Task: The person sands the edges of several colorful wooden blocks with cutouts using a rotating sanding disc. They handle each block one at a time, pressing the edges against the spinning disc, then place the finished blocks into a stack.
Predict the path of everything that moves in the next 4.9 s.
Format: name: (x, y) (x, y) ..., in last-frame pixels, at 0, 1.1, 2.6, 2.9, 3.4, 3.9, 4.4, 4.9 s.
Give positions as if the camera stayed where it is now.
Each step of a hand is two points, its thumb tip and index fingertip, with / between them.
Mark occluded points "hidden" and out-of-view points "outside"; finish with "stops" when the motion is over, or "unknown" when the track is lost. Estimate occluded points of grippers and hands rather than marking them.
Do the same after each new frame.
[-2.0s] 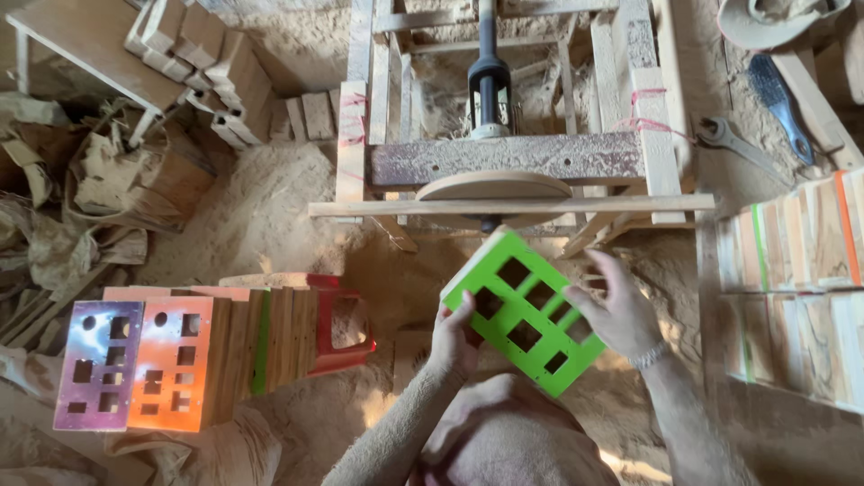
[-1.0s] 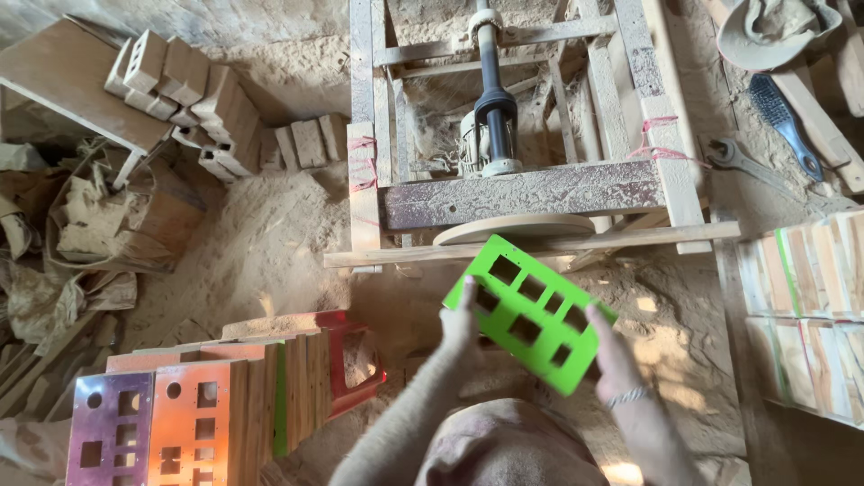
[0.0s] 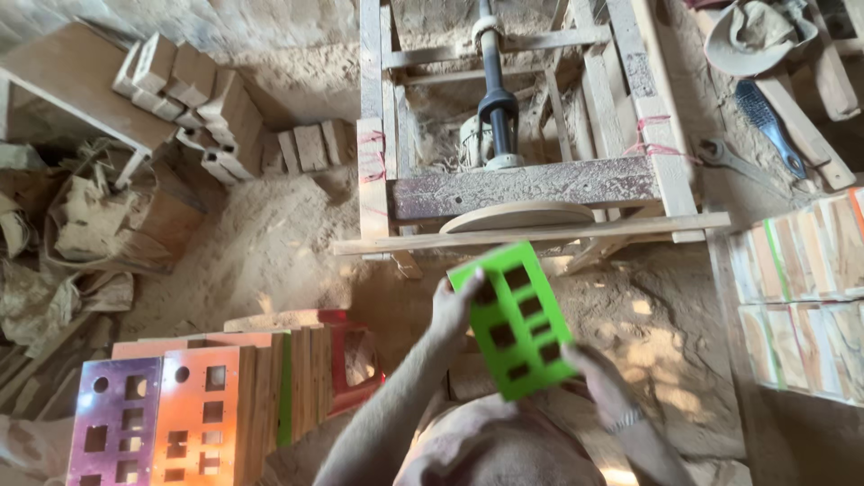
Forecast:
green wooden block with cutouts: (513, 320) (508, 310) (536, 351) (544, 293) (517, 309) (529, 296) (512, 345) (517, 308)
left hand: (478, 271)/(472, 268) (458, 326)/(454, 338) (489, 321)/(468, 311) (476, 293)/(483, 301) (459, 268)/(455, 286) (470, 275)/(463, 297) (491, 293)/(483, 284) (465, 328)/(468, 333)
right hand: (562, 344)/(558, 336) (549, 257)/(555, 275) (600, 329)/(573, 327) (595, 259)/(580, 259) (579, 298)/(569, 298) (581, 272)/(571, 277) (552, 344)/(544, 331) (559, 258)/(553, 259)

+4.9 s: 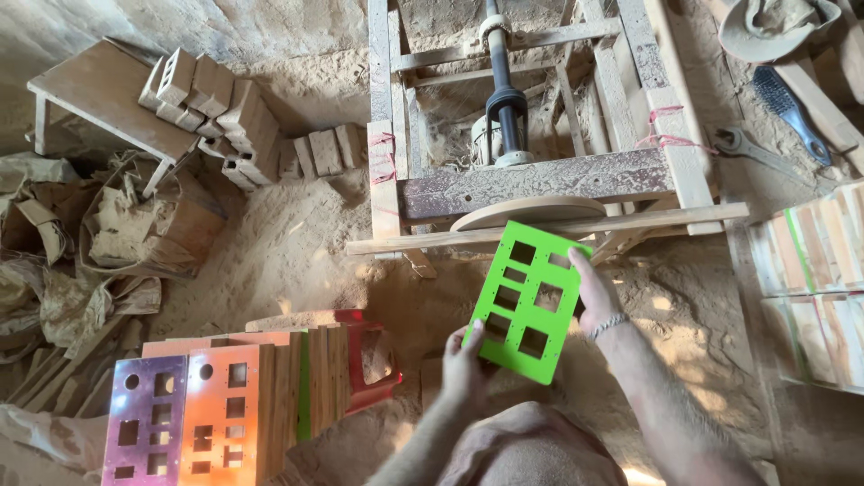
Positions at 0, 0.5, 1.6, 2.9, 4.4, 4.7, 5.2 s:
green wooden block with cutouts: (529, 301) (516, 305) (614, 336) outside hidden hidden hidden
orange wooden block with cutouts: (219, 418) (219, 418) hidden hidden (353, 323) (513, 323) (530, 309)
left hand: (476, 322)/(480, 327) (466, 319)/(463, 336) (555, 325)/(557, 267) outside (337, 317)/(339, 343) (492, 306)/(503, 316) (461, 310)/(454, 309)
right hand: (572, 249)/(565, 252) (557, 252)/(555, 269) (682, 381)/(696, 328) (660, 377)/(668, 361) (531, 348)/(527, 316) (558, 359)/(564, 316) (590, 322)/(582, 304)

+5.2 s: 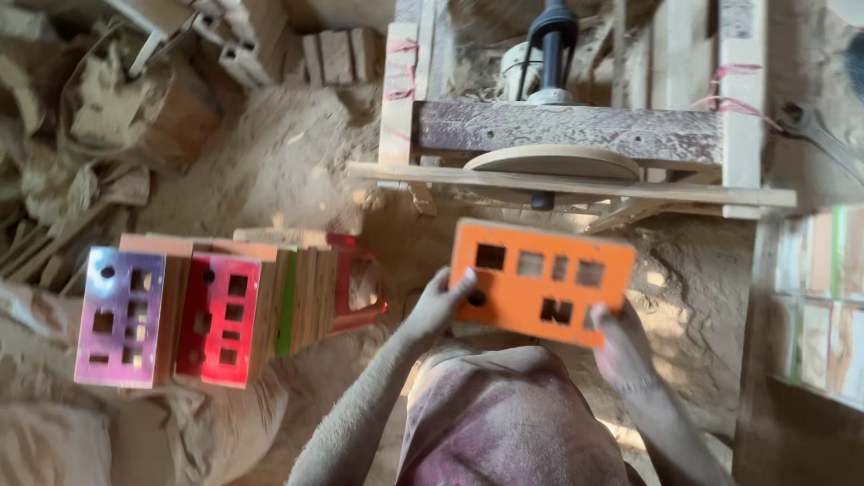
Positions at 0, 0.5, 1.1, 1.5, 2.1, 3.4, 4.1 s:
orange wooden block with cutouts: (540, 283) (471, 200) (539, 215) (615, 214) (612, 303) (559, 241) (653, 268)
left hand: (470, 272)/(460, 268) (413, 189)/(418, 209) (486, 196)/(479, 221) (562, 197)/(541, 223) (562, 308)/(540, 250) (525, 201)/(525, 224) (630, 238)/(566, 217)
right hand: (597, 307)/(590, 286) (533, 188)/(524, 198) (611, 204)/(590, 222) (689, 206)/(675, 215) (643, 305)/(681, 262) (606, 208)/(585, 220) (683, 241)/(679, 247)

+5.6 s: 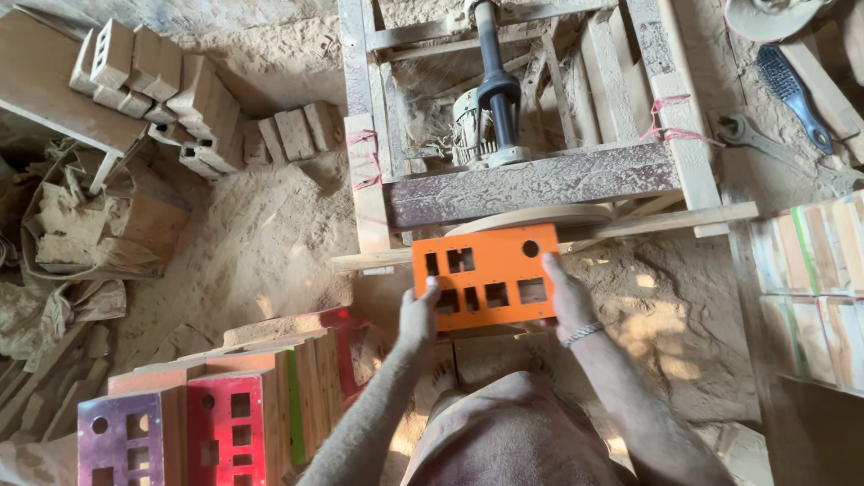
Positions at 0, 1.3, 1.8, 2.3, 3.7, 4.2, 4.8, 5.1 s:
orange wooden block with cutouts: (489, 278) (584, 370) (499, 304) (506, 305) (616, 359) (575, 289) (540, 309) (520, 309)
left hand: (432, 278)/(432, 287) (558, 388)/(549, 344) (455, 288)/(467, 296) (468, 288)/(477, 300) (562, 363)/(557, 334) (510, 298)/(515, 291) (477, 272)/(494, 278) (467, 264)/(487, 275)
right hand: (548, 254)/(536, 274) (603, 367)/(623, 308) (531, 281)/(516, 275) (539, 278)/(530, 287) (645, 338)/(643, 306) (635, 264)/(619, 262) (601, 309)/(585, 310) (587, 316)/(566, 318)

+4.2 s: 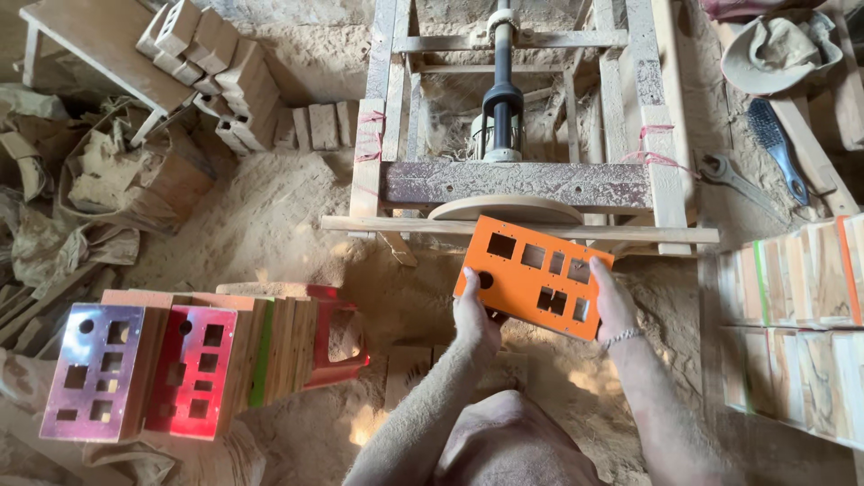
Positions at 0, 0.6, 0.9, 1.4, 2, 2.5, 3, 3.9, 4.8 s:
orange wooden block with cutouts: (533, 277) (496, 290) (477, 286) (493, 287) (478, 326) (491, 291) (479, 295) (506, 310) (480, 290)
left hand: (467, 271)/(477, 270) (441, 242)/(458, 254) (433, 233)/(452, 249) (443, 235)/(455, 249) (451, 297)/(454, 271) (436, 300)/(443, 308) (428, 299)/(431, 314) (449, 284)/(446, 289) (441, 234)/(447, 250)
right hand: (593, 260)/(583, 261) (554, 299)/(544, 303) (538, 301)/(522, 306) (546, 295)/(538, 296) (512, 318)/(526, 300) (542, 242)/(541, 246) (529, 245)/(534, 251) (565, 302)/(554, 299) (536, 299)/(525, 295)

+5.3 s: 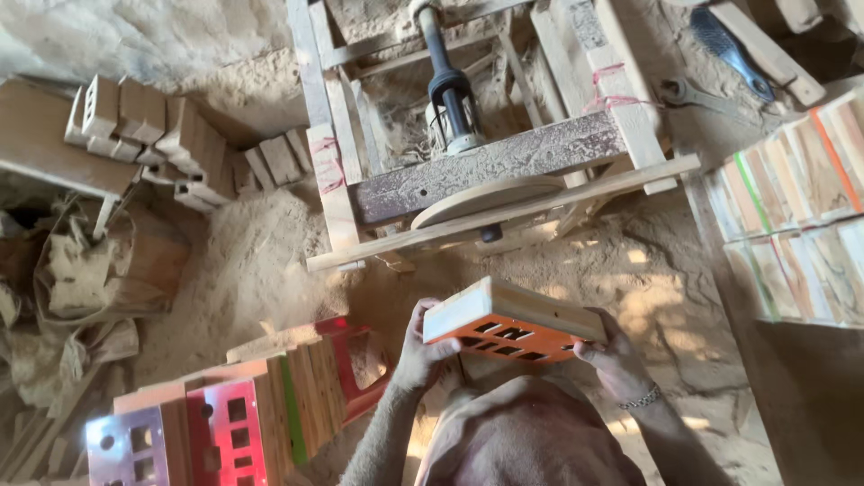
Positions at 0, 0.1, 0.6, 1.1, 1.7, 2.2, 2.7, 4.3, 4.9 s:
orange wooden block with cutouts: (513, 328) (516, 324) (529, 297) (520, 268) (474, 304) (493, 322) (494, 305) (792, 294) outside
left hand: (454, 347)/(440, 314) (457, 336)/(444, 311) (462, 304)/(464, 312) (457, 279)/(457, 295) (431, 253)/(437, 260) (459, 328)/(456, 331) (450, 327)/(454, 331) unknown
right hand: (577, 351)/(576, 321) (579, 335)/(579, 308) (577, 259)/(590, 247) (567, 237)/(587, 232) (524, 327)/(518, 325) (545, 270)/(532, 266) (524, 239)/(525, 250) outside outside

